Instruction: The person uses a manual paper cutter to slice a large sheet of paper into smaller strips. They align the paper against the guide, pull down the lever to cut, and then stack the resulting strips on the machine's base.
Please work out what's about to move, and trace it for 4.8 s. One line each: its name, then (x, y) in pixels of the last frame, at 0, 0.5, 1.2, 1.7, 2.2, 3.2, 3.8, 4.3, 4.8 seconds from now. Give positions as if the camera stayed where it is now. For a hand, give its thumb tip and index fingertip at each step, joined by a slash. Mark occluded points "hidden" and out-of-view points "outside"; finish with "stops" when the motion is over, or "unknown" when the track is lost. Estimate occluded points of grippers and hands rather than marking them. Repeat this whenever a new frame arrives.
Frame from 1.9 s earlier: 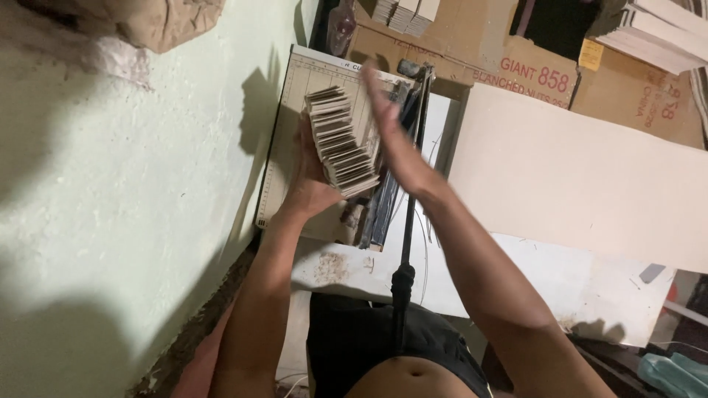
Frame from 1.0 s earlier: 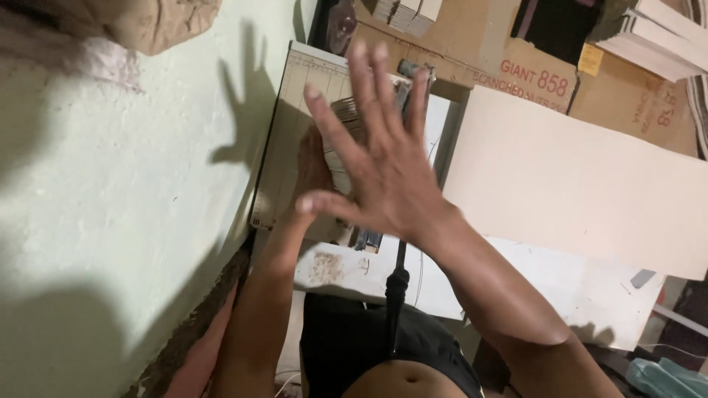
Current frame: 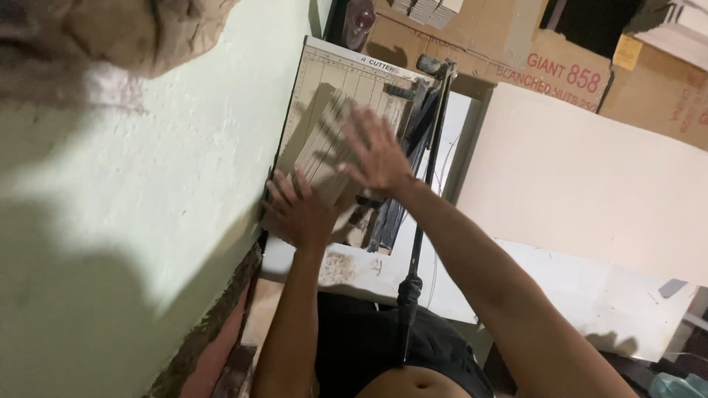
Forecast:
stack of cut paper strips: (323, 153) (325, 141) (325, 149) (327, 149) (362, 165) (354, 193) (417, 99) (552, 81) outside
left hand: (347, 197)/(294, 165) (348, 193)/(296, 172) (345, 191)/(303, 166) (340, 180)/(299, 152) (368, 198)/(308, 133) (358, 184)/(322, 137) (430, 203)/(390, 113) (549, 148)/(503, 88) (387, 114)/(379, 91)
right hand: (333, 166)/(334, 121) (316, 190)/(302, 149) (318, 187)/(307, 150) (329, 164)/(330, 123) (353, 208)/(341, 130) (340, 176)/(328, 124) (396, 218)/(405, 130) (504, 162)/(504, 127) (569, 8)/(540, 9)

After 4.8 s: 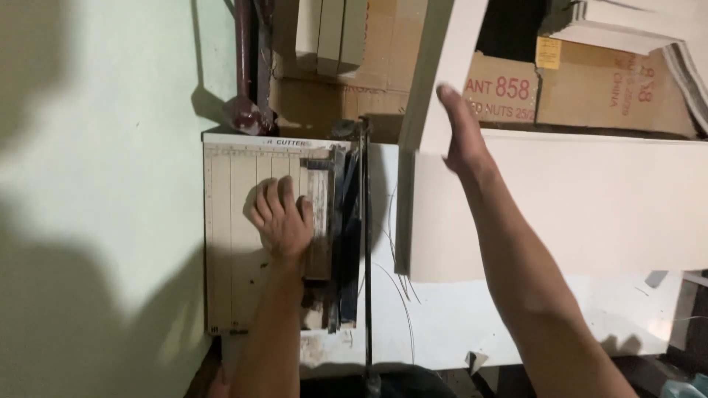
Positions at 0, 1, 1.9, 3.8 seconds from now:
stack of cut paper strips: (448, 61) (379, 37) (388, 49) (388, 52)
right hand: (439, 83)/(418, 77) (371, 10)/(358, 19) (381, 18)/(379, 31) (372, 7)/(372, 3)

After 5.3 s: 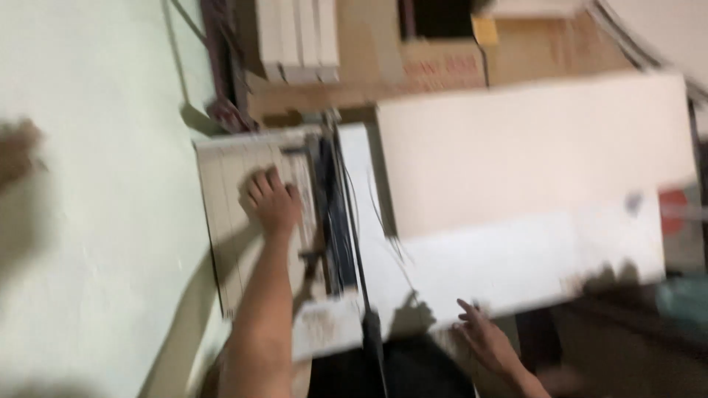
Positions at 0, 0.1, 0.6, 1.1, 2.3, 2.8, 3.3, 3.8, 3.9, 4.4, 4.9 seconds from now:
thin paper trimmings: (389, 243) (389, 243) (389, 243) (399, 244) (377, 201) (363, 189) (425, 277) (548, 342) hidden hidden hidden
left hand: (289, 187)/(272, 171) (290, 196)/(272, 181) (321, 303)/(319, 292) (294, 374)/(289, 365) outside outside outside (311, 379)/(303, 367) (310, 379)/(302, 366) outside outside
right hand: (455, 328)/(460, 299) (466, 361)/(474, 345) (466, 382)/(467, 365) (421, 311)/(428, 300) (386, 219)/(391, 223) (369, 199)/(372, 173) (441, 292)/(435, 289) (545, 360)/(544, 354) (507, 312)/(507, 299) (364, 140)/(361, 126) (338, 113)/(330, 109)

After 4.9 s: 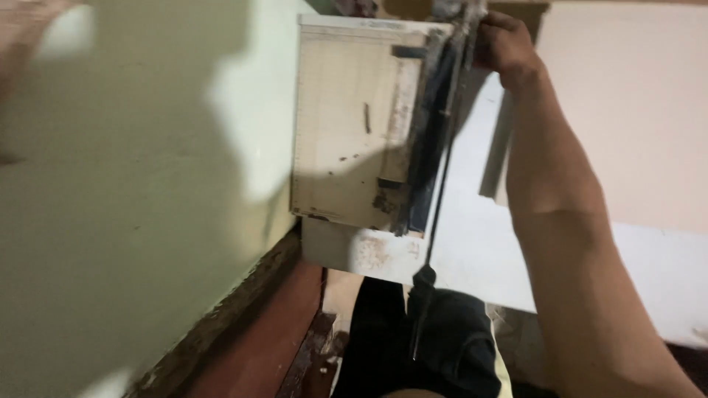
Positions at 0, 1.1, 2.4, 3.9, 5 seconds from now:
large cream paper sheet: (636, 116) (636, 116) (636, 116) outside outside
left hand: (330, 394)/(331, 372) (338, 241)/(331, 234) (344, 326)/(341, 294) (562, 194)/(539, 202) (535, 208)/(512, 200)
right hand: (475, 31)/(466, 23) (423, 245)/(425, 222) (528, 380)/(534, 363) (633, 28)/(646, 37) (659, 221)/(629, 225)

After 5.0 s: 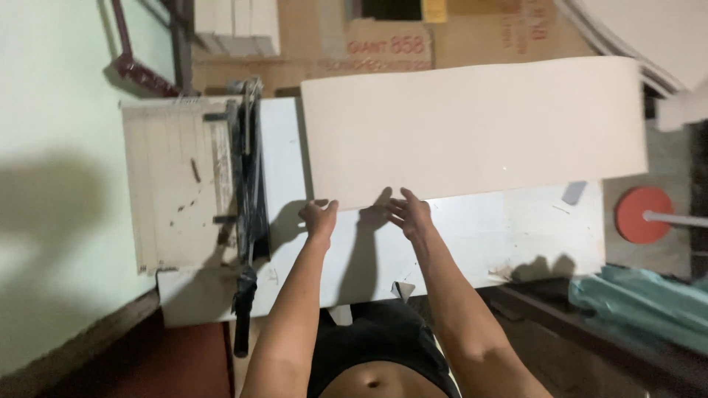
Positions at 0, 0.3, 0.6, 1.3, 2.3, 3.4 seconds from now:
large cream paper sheet: (476, 130) (468, 135) (461, 136) (473, 137) (438, 177) (408, 189)
left hand: (337, 204)/(324, 204) (331, 209)/(323, 209) (325, 207)/(319, 203) (335, 221)/(340, 221) (165, 372)/(169, 363) (207, 277)/(211, 264)
right hand: (401, 187)/(397, 199) (406, 183)/(414, 196) (410, 191)/(411, 203) (397, 195)/(392, 215) (337, 253)/(347, 264) (288, 244)/(289, 253)

